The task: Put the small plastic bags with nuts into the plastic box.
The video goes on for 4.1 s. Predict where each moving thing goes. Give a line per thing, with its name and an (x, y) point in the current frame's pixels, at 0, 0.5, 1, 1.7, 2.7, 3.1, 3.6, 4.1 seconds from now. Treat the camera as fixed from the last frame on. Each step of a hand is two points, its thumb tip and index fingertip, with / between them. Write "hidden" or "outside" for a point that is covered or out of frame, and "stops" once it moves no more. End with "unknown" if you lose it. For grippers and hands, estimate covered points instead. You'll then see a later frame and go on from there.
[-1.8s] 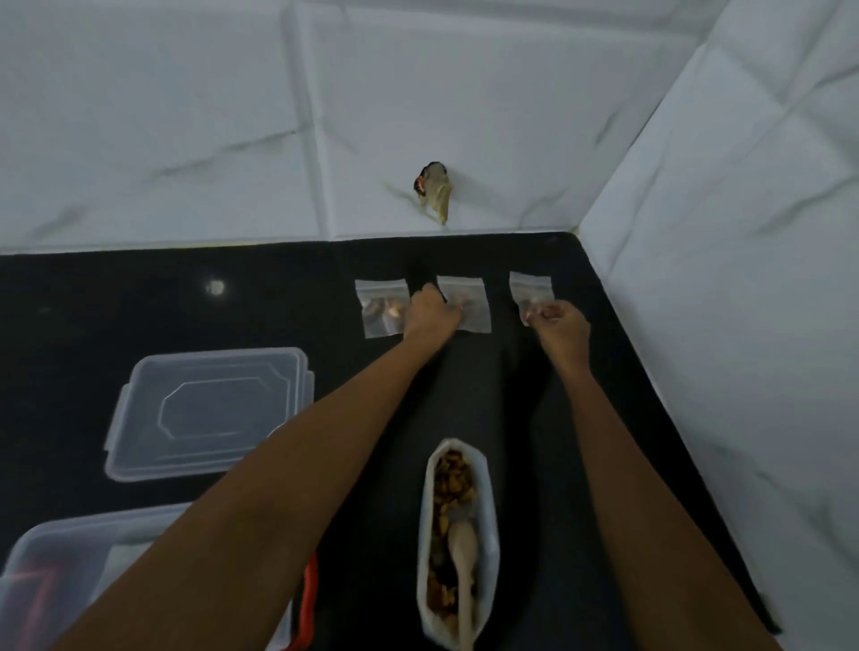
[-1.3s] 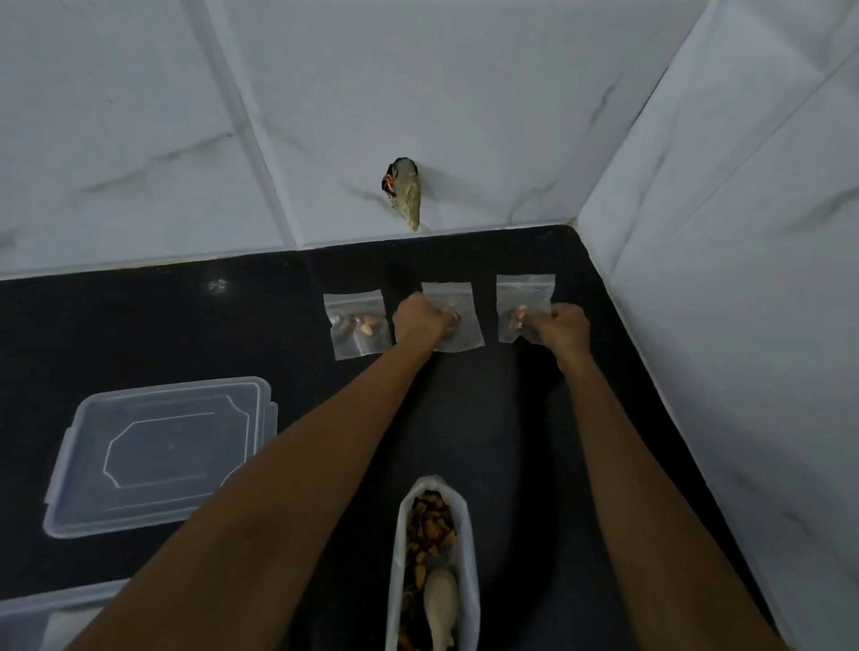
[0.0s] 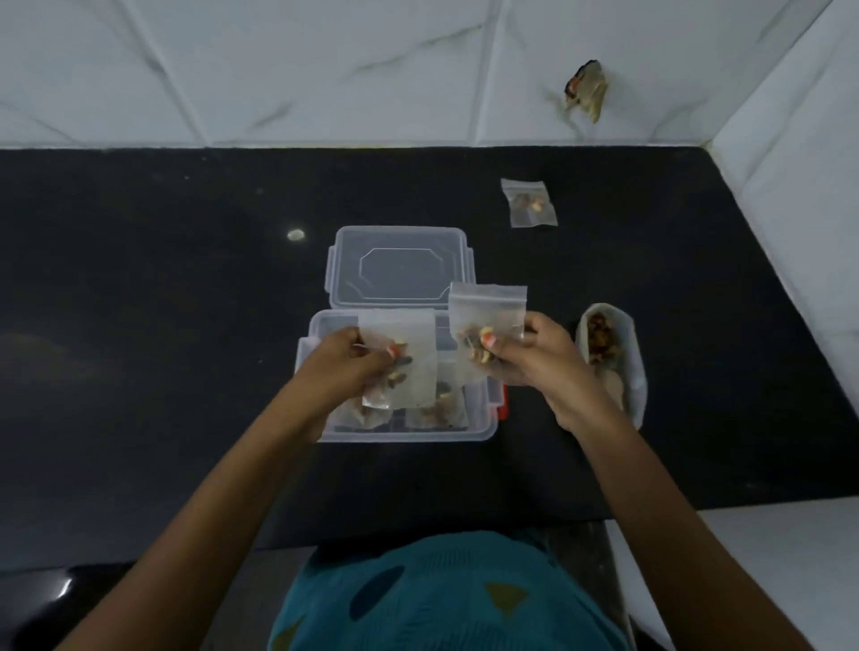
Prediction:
small clear zip bag of nuts: (399, 358) (368, 377) (377, 384) (357, 396) stops
small clear zip bag of nuts: (486, 333) (426, 375) (421, 386) (445, 394) stops
small clear zip bag of nuts: (529, 204) (529, 204) (529, 204) (529, 204) (525, 202) (519, 203) (466, 297) (406, 368)
left hand: (397, 351)/(398, 343) (363, 356)/(344, 328) (368, 363)/(362, 338) (433, 353)/(433, 311) (444, 338)/(445, 304) (447, 345)/(445, 306) (435, 325)/(441, 297) (392, 368)/(394, 367)
right hand: (481, 335)/(491, 317) (430, 369)/(451, 333) (443, 359)/(451, 351) (468, 314)/(469, 295) (525, 199)/(539, 207) (519, 203)/(526, 200) (468, 307)/(468, 292) (408, 370)/(409, 368)

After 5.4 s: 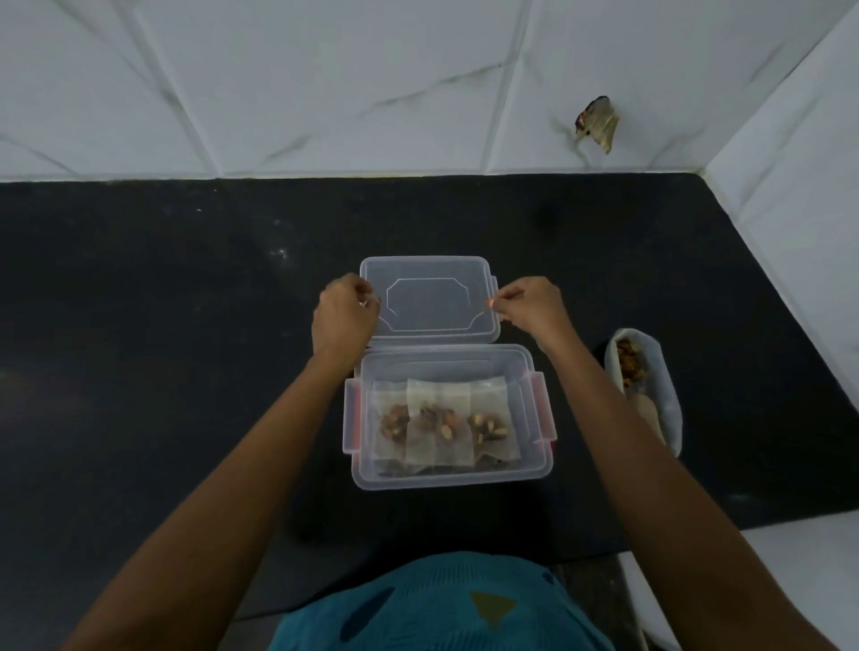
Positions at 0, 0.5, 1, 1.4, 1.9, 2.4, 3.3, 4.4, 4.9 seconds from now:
clear plastic lid: (428, 299) (426, 301) (445, 265) (453, 355) (447, 402) (447, 398) (446, 404) stops
left hand: (373, 294)/(366, 286) (361, 303)/(359, 301) (368, 255)/(362, 253) (367, 353)/(353, 344) (364, 412)/(344, 394) (366, 372)/(353, 365) (360, 434)/(348, 420) (463, 402)/(437, 342) (502, 420)/(480, 348)
right hand: (487, 301)/(490, 305) (488, 295)/(496, 303) (524, 268)/(531, 277) (549, 357)/(554, 361) (538, 406)/(544, 395) (521, 360)/(522, 359) (534, 423)/(533, 404) (526, 357)/(524, 327) (545, 369)/(535, 377)

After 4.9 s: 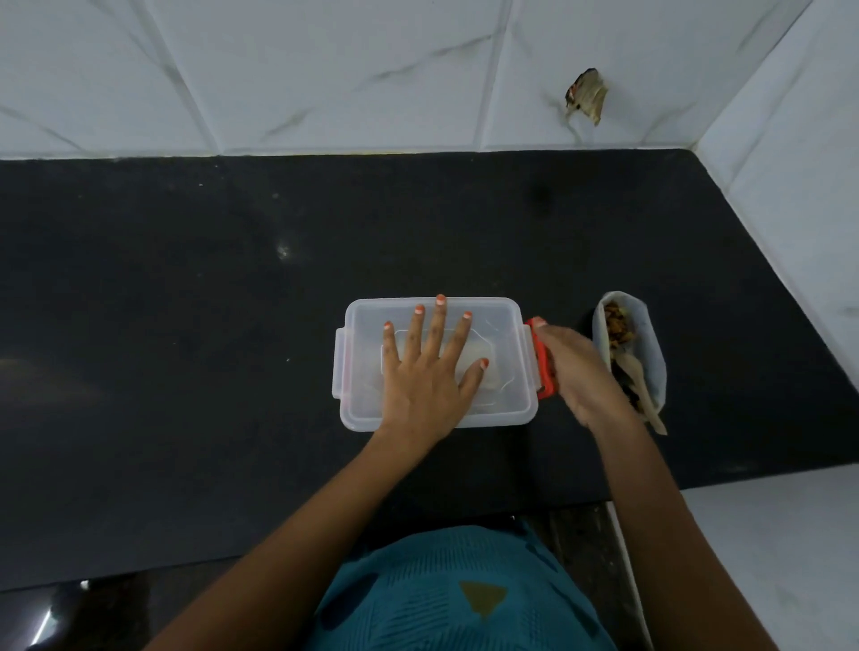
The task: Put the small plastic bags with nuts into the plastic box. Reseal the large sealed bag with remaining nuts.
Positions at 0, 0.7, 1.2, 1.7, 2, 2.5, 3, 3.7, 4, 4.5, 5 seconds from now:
clear plastic lid: (439, 362) (442, 363) (438, 362) (436, 362) (438, 362) (437, 362) (427, 271) (408, 169) (407, 176) stops
clear plastic box with red latches: (442, 370) (442, 370) (438, 370) (437, 370) (439, 369) (438, 370) (428, 286) (409, 191) (408, 197) stops
left hand: (484, 363)/(466, 301) (456, 334)/(445, 303) (327, 346)/(347, 356) (353, 348)/(335, 328) (349, 339)/(327, 316) (361, 359)/(347, 339) (351, 262)/(333, 250) (345, 164)/(336, 168) (352, 175)/(330, 175) (410, 192)/(389, 147) (569, 304)/(551, 250)
right hand: (529, 321)/(521, 332) (492, 325)/(511, 276) (375, 350)/(397, 292) (375, 350)/(398, 293) (374, 350)/(396, 293) (502, 343)/(526, 321) (496, 254)/(495, 244) (463, 155)/(460, 158) (458, 164)/(464, 167) (481, 182)/(499, 150) (597, 294)/(615, 256)

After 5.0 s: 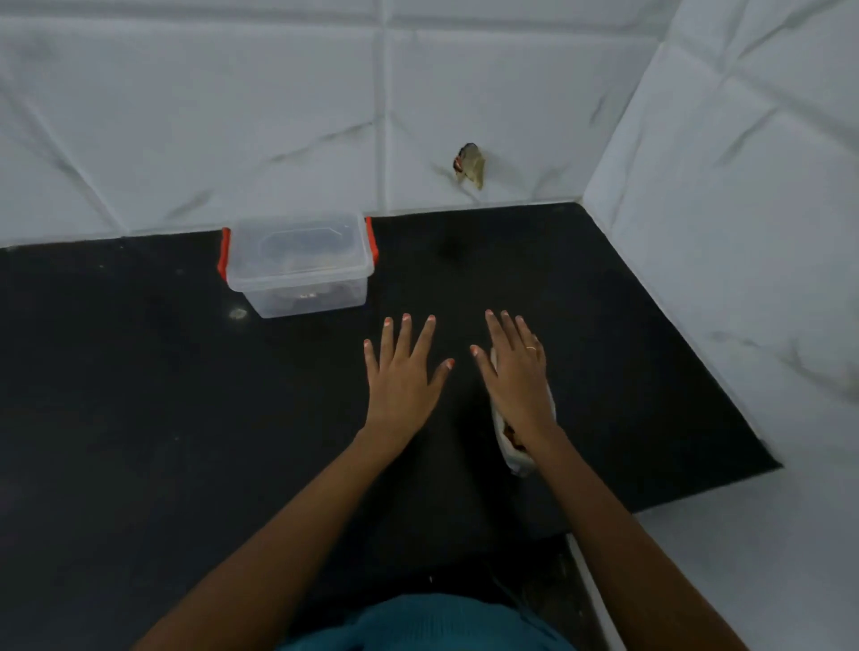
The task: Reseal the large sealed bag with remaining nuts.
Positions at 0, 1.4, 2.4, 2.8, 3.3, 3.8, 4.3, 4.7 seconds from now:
wooden spoon: hidden (563, 357) (432, 266) stops
large zip bag of mixed nuts: (514, 436) (530, 404) (522, 405) (522, 399) (523, 401) (521, 405) (505, 391) (487, 389)
left hand: (448, 357)/(427, 308) (503, 403)/(499, 377) (502, 405)/(491, 384) (502, 406)/(492, 386) (495, 357)/(485, 341) (505, 343)/(507, 336) (440, 369)/(439, 373) (421, 388)/(427, 388)
right hand: (475, 345)/(490, 307) (570, 361)/(560, 359) (433, 272)/(433, 274) (454, 271)/(450, 271) (537, 396)/(533, 390) (534, 451)/(541, 461) (563, 390)/(561, 394) (541, 392)/(537, 387)

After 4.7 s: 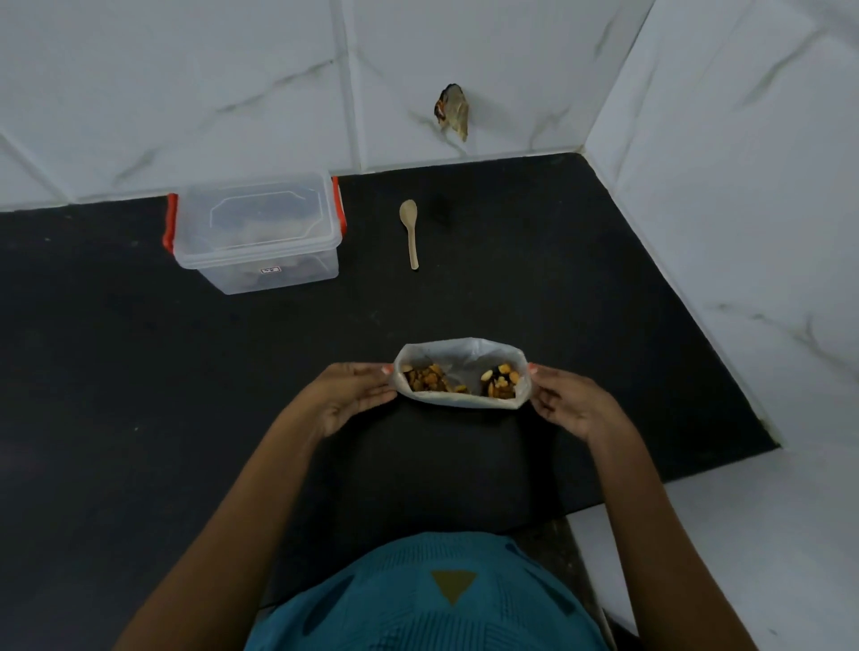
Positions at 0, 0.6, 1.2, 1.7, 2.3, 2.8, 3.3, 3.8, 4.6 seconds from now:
left hand: (392, 371)/(399, 371) (395, 358)/(396, 357) (401, 375)/(413, 364) (391, 355)/(402, 351) (389, 345)/(395, 354) (393, 342)/(417, 355) (411, 346)/(416, 345) (400, 353)/(410, 342) (393, 329)/(392, 328)
right hand: (523, 373)/(519, 367) (523, 362)/(524, 349) (519, 376)/(518, 363) (538, 367)/(533, 360) (537, 356)/(539, 346) (548, 348)/(532, 349) (531, 352)/(529, 349) (549, 361)/(545, 349) (553, 347)/(547, 340)

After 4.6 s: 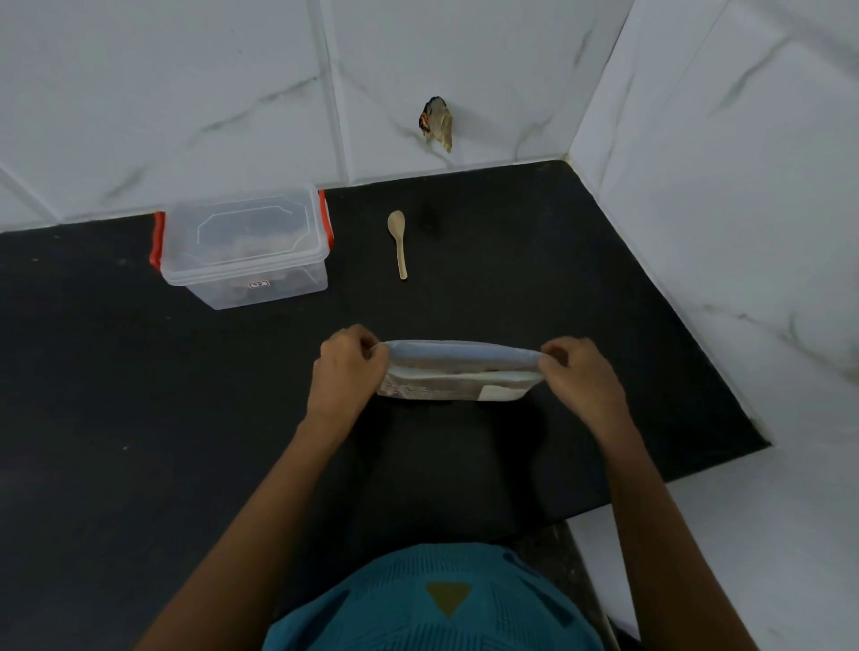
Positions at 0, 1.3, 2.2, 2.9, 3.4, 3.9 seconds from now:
left hand: (381, 340)/(380, 338) (410, 356)/(415, 342) (387, 327)/(390, 335) (409, 339)/(416, 340) (405, 328)/(415, 330) (397, 361)/(407, 342)
right hand: (541, 353)/(535, 346) (523, 372)/(526, 345) (548, 358)/(537, 350) (532, 355)/(523, 350) (567, 334)/(547, 328) (535, 382)/(533, 358)

